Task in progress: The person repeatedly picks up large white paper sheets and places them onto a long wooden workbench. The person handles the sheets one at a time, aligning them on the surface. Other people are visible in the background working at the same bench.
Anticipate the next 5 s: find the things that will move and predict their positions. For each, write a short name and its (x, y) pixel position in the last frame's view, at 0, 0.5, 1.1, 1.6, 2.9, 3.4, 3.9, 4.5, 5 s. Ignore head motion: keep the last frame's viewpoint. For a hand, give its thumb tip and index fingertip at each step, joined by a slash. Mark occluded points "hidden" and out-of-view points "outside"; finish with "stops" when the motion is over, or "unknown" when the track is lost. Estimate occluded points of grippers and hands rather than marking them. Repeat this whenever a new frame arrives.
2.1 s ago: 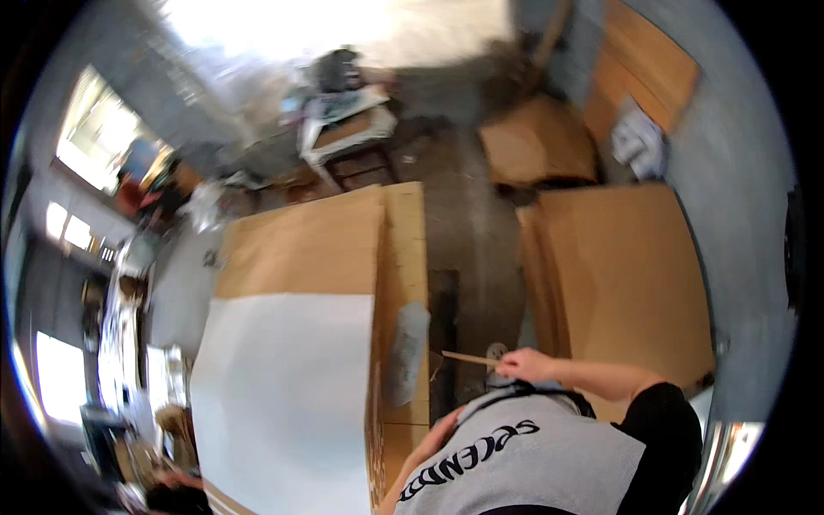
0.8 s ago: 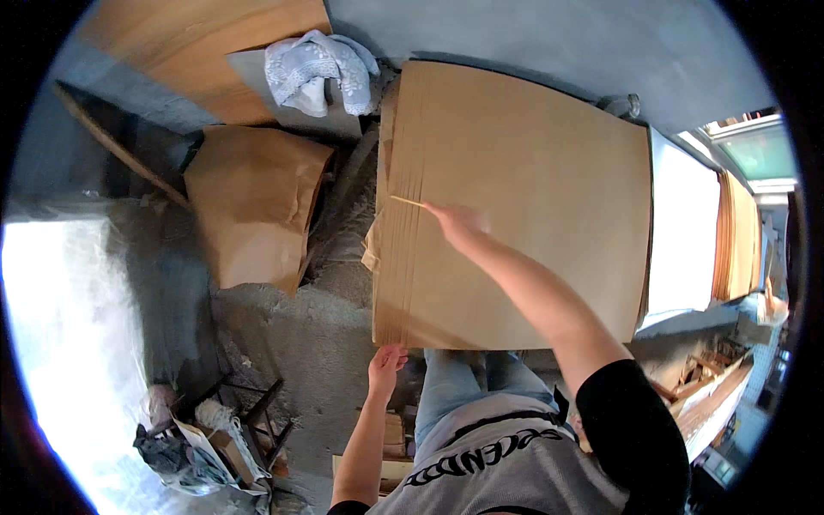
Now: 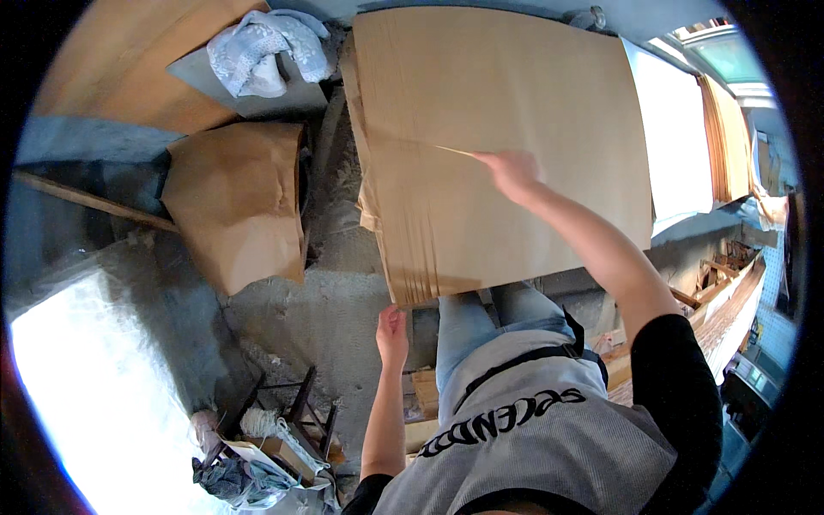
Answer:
thin wooden stick: (458, 152) (444, 163) (449, 172) (576, 213) (613, 253) (635, 226) (651, 206) (595, 219) (487, 244)
bunch of brown paper sheets: (505, 148) (513, 149) (513, 155) (512, 172) (539, 181) (524, 156) (523, 156) (511, 149) (426, 127)
large white paper sheet: (669, 135) (669, 135) (669, 135) (669, 135) (669, 135) (669, 135) (699, 174) (720, 168) (625, 200)
left hand: (401, 316)/(397, 309) (404, 270)/(404, 269) (404, 220)/(407, 221) (446, 300)/(445, 275) (482, 276)/(485, 279) (467, 284)/(473, 288) (465, 286)/(471, 291) (472, 286)/(476, 288) (498, 276)/(500, 278)
right hand: (490, 166)/(469, 156) (482, 178)/(464, 170) (481, 191)/(466, 179) (576, 218)/(573, 207) (626, 267)/(624, 263) (650, 227)/(648, 228) (647, 217)/(647, 219) (699, 186)/(694, 188) (514, 236)/(506, 227)

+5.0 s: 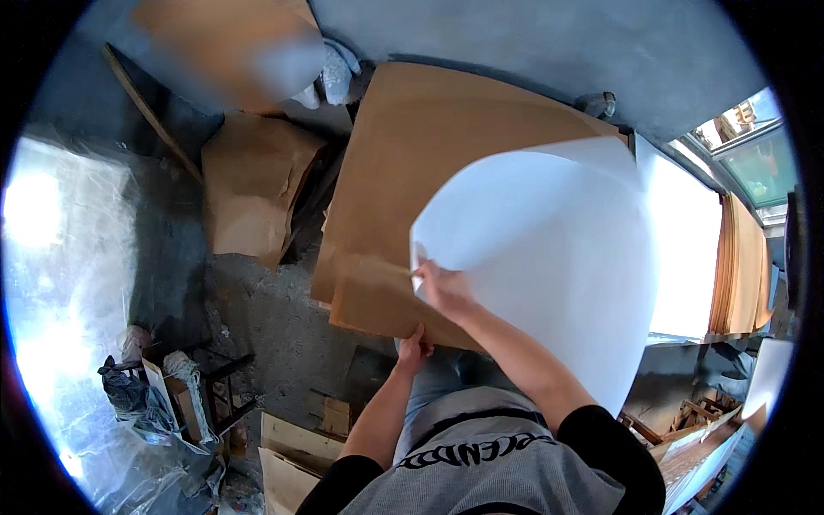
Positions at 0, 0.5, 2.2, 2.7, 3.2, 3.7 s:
thin wooden stick: (399, 272) (389, 315) (608, 349) (602, 352) (572, 349) (569, 343)
bunch of brown paper sheets: (412, 174) (359, 319) (355, 230) (351, 239) (358, 206) (372, 199)
large white paper sheet: (547, 264) (489, 223) (496, 283) (487, 289) (498, 260) (519, 262)
left hand: (422, 325)/(425, 329) (423, 325)/(427, 328) (368, 313)/(374, 317) (365, 315)/(370, 321) (393, 317)/(397, 324) (383, 315)/(389, 325)
right hand: (427, 274)/(425, 265) (407, 319)/(409, 309) (594, 350)/(592, 353) (591, 353)/(589, 358) (563, 364)/(556, 370) (554, 355)/(545, 360)

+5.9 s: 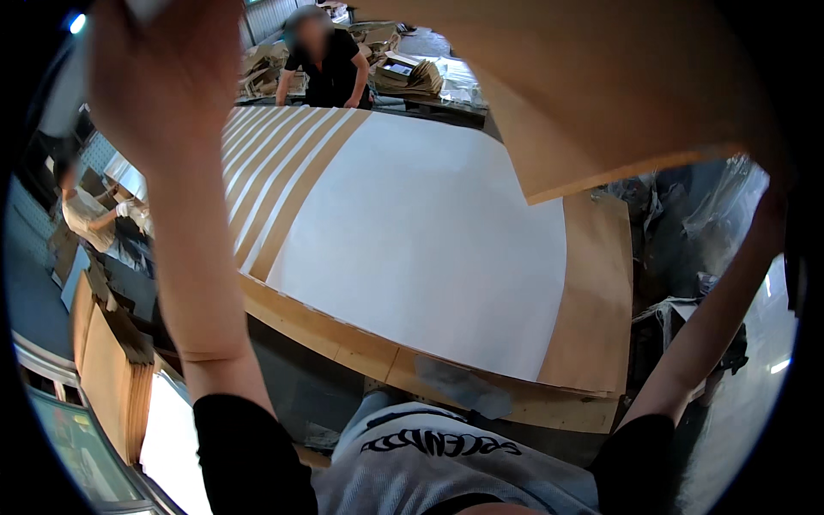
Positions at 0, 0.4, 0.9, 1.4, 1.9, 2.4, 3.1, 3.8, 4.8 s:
thin wooden stick: hidden (597, 348) (539, 367) (540, 368) (541, 369) (543, 367) (537, 369) (546, 358) hidden
bunch of brown paper sheets: (605, 90) (290, 139) (302, 208) (301, 213) (297, 217) (298, 220) (294, 219) (299, 218) (296, 208)
large white paper sheet: hidden (449, 178) (419, 238) (415, 239) (403, 241) (403, 247) (402, 244) (421, 265) (424, 252)
right hand: (770, 182)/(777, 177) (585, 335)/(573, 332) (525, 363)/(518, 362) (522, 366)/(517, 366) (529, 363)/(522, 362) (531, 361)/(523, 359) (526, 361)/(519, 360) (530, 362)/(519, 364) (526, 382)/(521, 379)

